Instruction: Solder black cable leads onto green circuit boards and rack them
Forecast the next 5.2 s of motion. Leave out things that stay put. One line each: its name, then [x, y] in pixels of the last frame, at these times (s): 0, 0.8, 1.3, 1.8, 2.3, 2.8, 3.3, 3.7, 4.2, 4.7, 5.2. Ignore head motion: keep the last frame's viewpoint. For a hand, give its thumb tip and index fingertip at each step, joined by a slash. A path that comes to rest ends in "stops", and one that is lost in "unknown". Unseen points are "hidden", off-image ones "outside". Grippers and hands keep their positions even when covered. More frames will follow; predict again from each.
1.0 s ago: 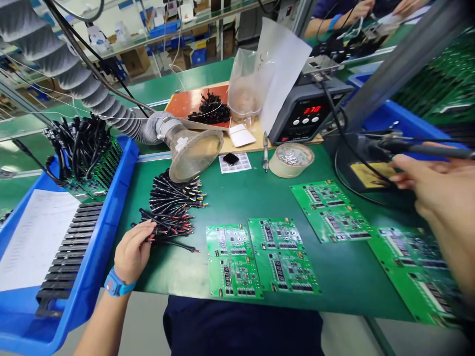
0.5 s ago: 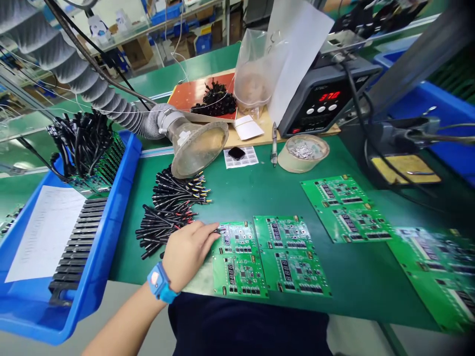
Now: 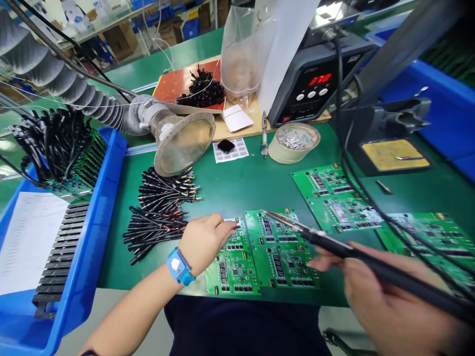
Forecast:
black-handled soldering iron: [367, 262] [363, 278] [329, 276] [321, 273] [321, 274] [312, 287] [320, 284] [313, 282] [312, 283] [317, 282] [321, 287]
right hand: [343, 255]/[343, 249] [330, 262]/[343, 260] [309, 268]/[320, 267] [305, 266]/[317, 268] [306, 268]/[318, 270] [293, 278]/[301, 278] [303, 276]/[315, 278] [293, 271]/[304, 273] [293, 272]/[304, 273] [300, 278]/[309, 274] [298, 279]/[308, 276]

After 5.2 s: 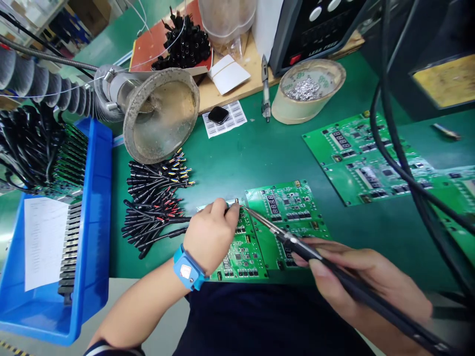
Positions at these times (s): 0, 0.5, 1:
black-handled soldering iron: [334, 272] [363, 273] hidden
left hand: [226, 213]/[235, 204] [235, 215]/[235, 200] [221, 225]/[224, 211]
right hand: [306, 263]/[317, 261] [340, 262]/[362, 265] unknown

